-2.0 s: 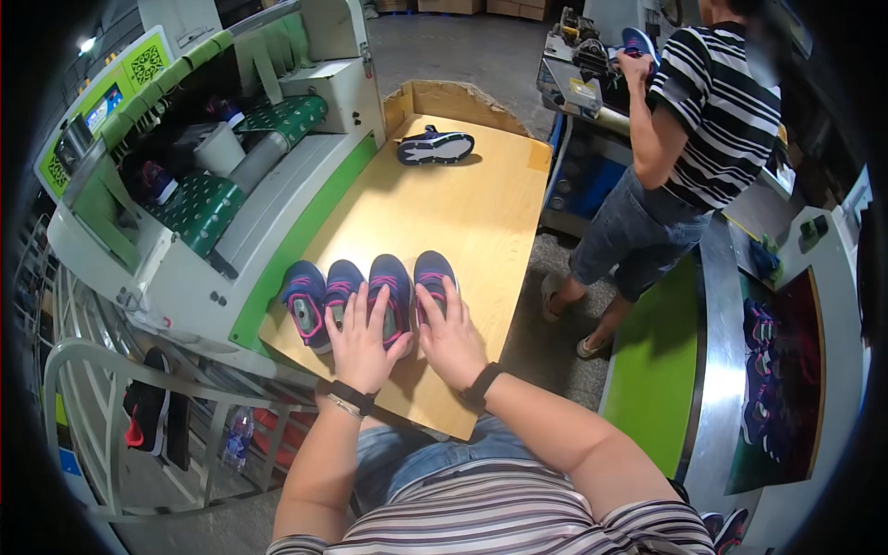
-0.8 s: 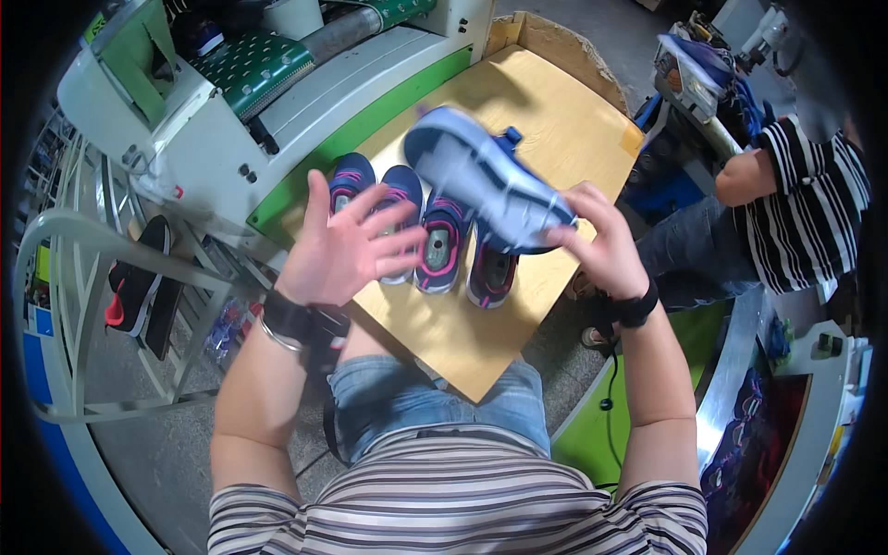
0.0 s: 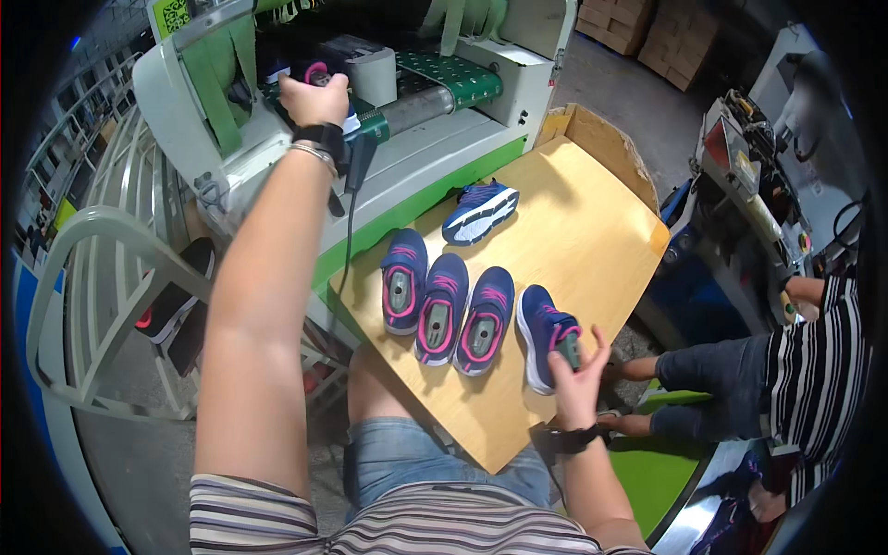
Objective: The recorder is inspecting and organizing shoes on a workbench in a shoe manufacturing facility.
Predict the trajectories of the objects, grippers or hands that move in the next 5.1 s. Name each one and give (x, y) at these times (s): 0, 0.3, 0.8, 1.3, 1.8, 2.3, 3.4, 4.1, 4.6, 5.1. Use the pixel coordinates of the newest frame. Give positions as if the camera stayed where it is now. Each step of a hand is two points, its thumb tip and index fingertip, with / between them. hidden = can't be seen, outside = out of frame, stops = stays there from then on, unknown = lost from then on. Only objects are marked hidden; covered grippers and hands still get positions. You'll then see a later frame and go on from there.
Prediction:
navy sneaker with pink laces: (547, 337) (539, 113) (462, 63) (462, 63) (462, 63) (462, 63) (462, 63) (462, 63) hidden hidden
navy sneaker with pink laces: (319, 80) (338, 93) stops
navy sneaker with pink laces: (480, 212) (480, 212) (498, 229) (588, 292) (518, 310) (517, 307) (538, 330) (533, 354) (533, 354) (548, 345)
navy sneaker with pink laces: hidden hidden hidden hidden hidden hidden (601, 188) (584, 183) (511, 303) (354, 98)
left hand: (347, 77)/(288, 78) (468, 327)/(454, 261) (473, 350)/(473, 302) (464, 340)/(462, 288) (432, 302)/(438, 262) (430, 297)/(433, 257) (460, 334)/(462, 283) (465, 355)/(461, 305) (458, 289)/(487, 278) (390, 105)/(316, 93)
right hand: (555, 354)/(591, 326) (561, 129)/(587, 99) (510, 187)/(532, 178) (583, 311)/(630, 288) (499, 343)/(549, 317) (493, 338)/(542, 313) (521, 354)/(557, 330) (574, 207)/(594, 212) (559, 321)/(575, 267) (553, 361)/(585, 333)

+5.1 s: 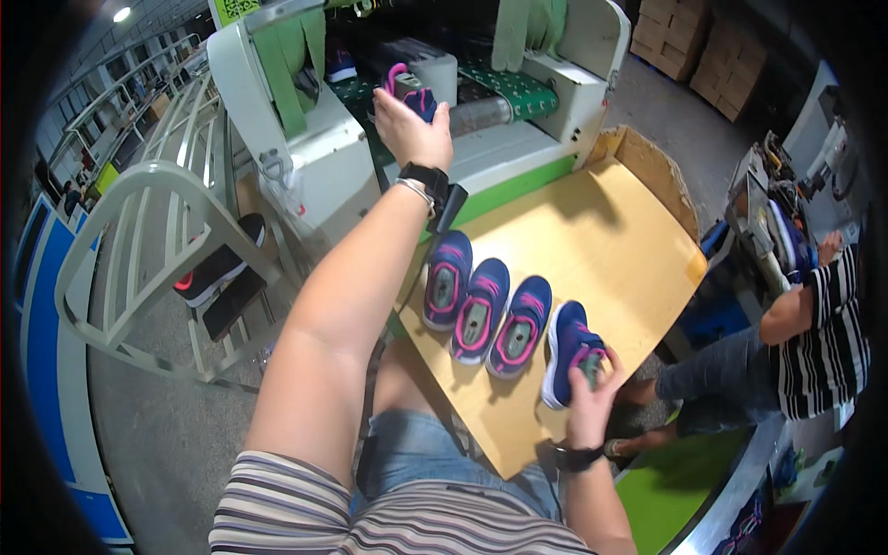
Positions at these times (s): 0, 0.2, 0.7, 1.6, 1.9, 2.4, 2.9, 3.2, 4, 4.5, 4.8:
navy sneaker with pink laces: (520, 326) (520, 326) (520, 326) (524, 325) (525, 325) (564, 326) (524, 78) (502, 76) stops
navy sneaker with pink laces: (572, 354) (619, 239) (490, 64) (490, 64) (490, 64) (490, 64) (490, 64) (490, 64) hidden hidden hidden
navy sneaker with pink laces: (411, 97) (403, 96) (383, 84) (383, 84) (383, 84) (383, 84) (383, 84) (383, 84) (383, 84) hidden hidden
navy sneaker with pink laces: hidden hidden (550, 205) (506, 336) (459, 288) (434, 117) (392, 86) stops
navy sneaker with pink laces: hidden hidden hidden hidden hidden hidden hidden hidden (562, 221) (562, 221) (573, 251)
left hand: (445, 107)/(374, 88) (434, 107)/(373, 98) (494, 336)/(492, 289) (434, 322)/(491, 279) (438, 288)/(415, 213) (459, 117)/(399, 92) (457, 200)/(405, 141) (409, 350)/(405, 345) (402, 353)/(401, 362) (391, 378)/(373, 355) (366, 374)/(355, 349)
right hand: (575, 370)/(608, 346) (634, 279)/(668, 244) (529, 135)/(532, 99) (555, 328)/(569, 288) (484, 344)/(511, 312) (575, 345)/(615, 315) (524, 91)/(543, 60) (523, 348)/(536, 299) (495, 435)/(518, 394) (508, 251)/(520, 216) (555, 250)/(601, 245)

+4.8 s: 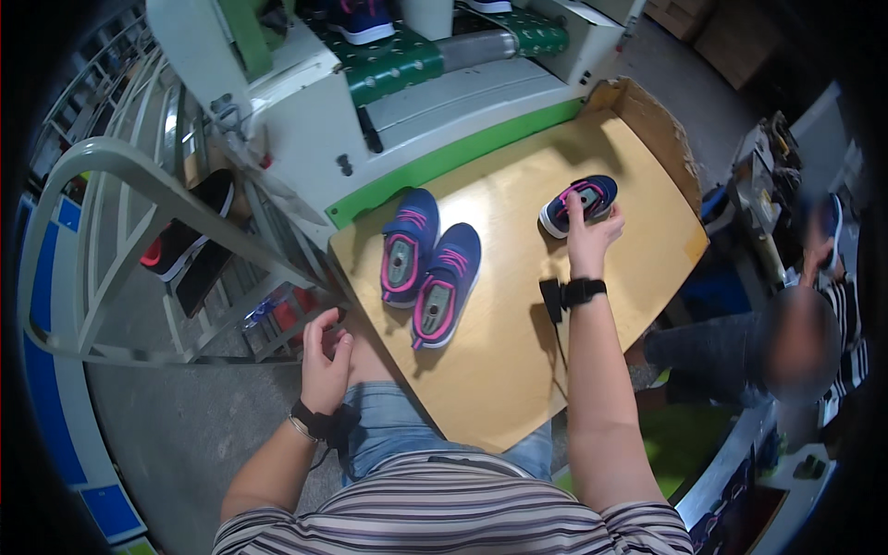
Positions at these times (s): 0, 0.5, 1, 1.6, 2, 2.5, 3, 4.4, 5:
navy sneaker with pink laces: (407, 247) (407, 247) (407, 247) (407, 247) (407, 247) (426, 252) hidden outside outside
navy sneaker with pink laces: (445, 284) (445, 284) (510, 390) (584, 163) (499, 14) stops
navy sneaker with pink laces: (579, 205) (525, 266) (527, 260) (407, 26) (383, 28) stops
navy sneaker with pink laces: hidden hidden hidden hidden (575, 163) (593, 249) (461, 407) (359, 24) (359, 24)
left hand: (348, 340)/(335, 312) (460, 365)/(445, 310) (558, 301)/(509, 233) (424, 20)/outside (452, 58)/(394, 13) (436, 277)/(415, 216) (398, 378)/(345, 275) (447, 69)/(360, 24) (467, 327)/(436, 281)
right hand: (555, 202)/(605, 199) (450, 309)/(502, 258) (513, 424)/(536, 381) (605, 206)/(644, 165) (480, 88)/(488, 47) (586, 255)/(606, 232) (578, 350)/(594, 284) (517, 107)/(529, 74) (460, 408)/(466, 352)

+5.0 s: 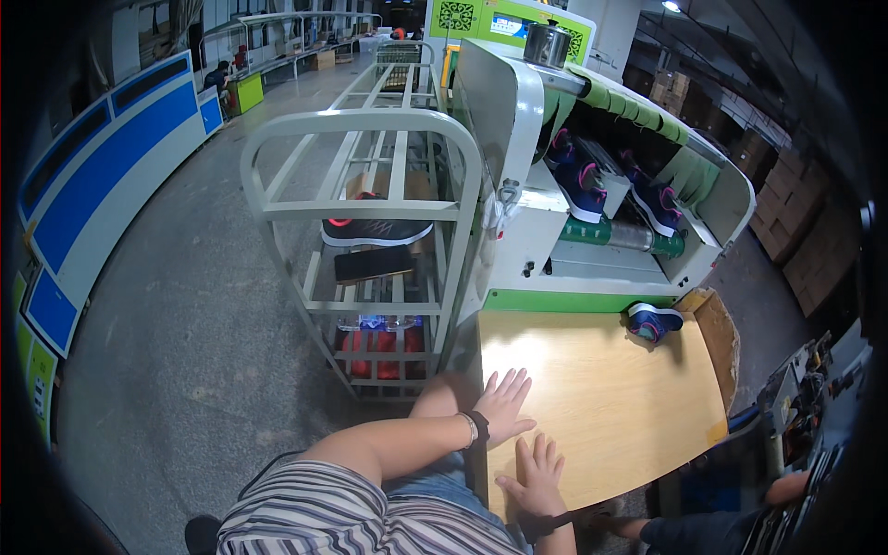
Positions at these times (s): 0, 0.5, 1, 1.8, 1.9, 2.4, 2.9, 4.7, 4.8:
navy sneaker with pink laces: (652, 322) (652, 322) (667, 334) (578, 404) (566, 408) (596, 434) (609, 436) (687, 222) (687, 222)
navy sneaker with pink laces: hidden hidden hidden hidden hidden (633, 328) (633, 333) (633, 206) (633, 206)
left hand: (532, 423)/(527, 380) (529, 422)/(525, 378) (539, 432)/(539, 388) (539, 422)/(533, 380) (539, 422)/(533, 380) (529, 416)/(521, 366) (628, 340)/(598, 317) (616, 272)/(582, 222) (578, 381)/(580, 321)
right hand: (494, 481)/(522, 441) (538, 431)/(550, 418) (656, 326)/(668, 320) (569, 433)/(600, 402) (560, 439)/(590, 404) (575, 460)/(609, 439) (567, 466)/(604, 453) (606, 357)/(624, 327) (544, 444)/(565, 412)

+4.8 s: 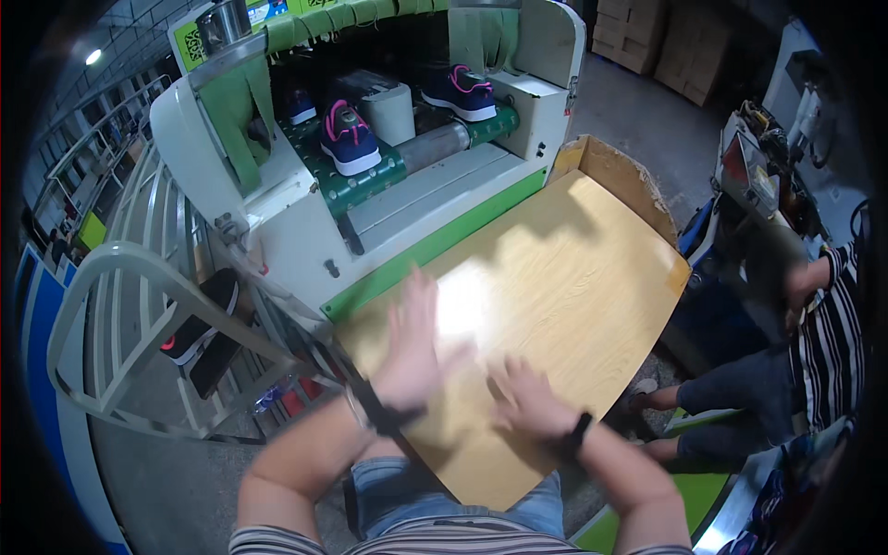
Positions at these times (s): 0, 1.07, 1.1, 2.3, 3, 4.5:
navy sneaker with pink laces: hidden (548, 227) (548, 227) (392, 301) (377, 333) (392, 341)
left hand: (468, 347)/(428, 282) (483, 447)/(466, 393) (483, 447)/(466, 393) (391, 320)/(356, 273) (392, 336)/(339, 301) (405, 374)/(366, 328)
right hand: (489, 414)/(491, 367) (495, 479)/(507, 429) (495, 479)/(507, 429) (451, 461)/(467, 409) (468, 470)/(479, 418) (605, 234)/(633, 205)

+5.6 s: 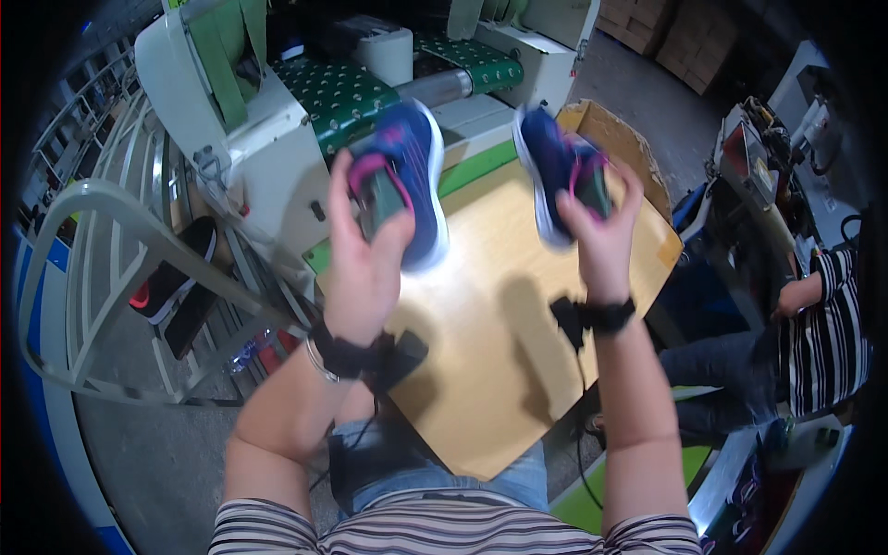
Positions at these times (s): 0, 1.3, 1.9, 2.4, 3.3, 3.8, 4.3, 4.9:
navy sneaker with pink laces: (402, 187) (337, 57) (337, 57) (337, 57) hidden hidden hidden hidden
navy sneaker with pink laces: (562, 173) (468, 28) (468, 28) (468, 28) hidden hidden hidden hidden
navy sneaker with pink laces: hidden (593, 157) (587, 150) (534, 204) (483, 392) (483, 379) (478, 387) (477, 390)
left hand: (407, 217)/(356, 156) (445, 362)/(414, 306) unknown
right hand: (561, 197)/(607, 162) (485, 430)/(494, 377) (546, 179)/(571, 155) (533, 226)/(526, 187) (496, 423)/(526, 365) (491, 388)/(501, 358) stops

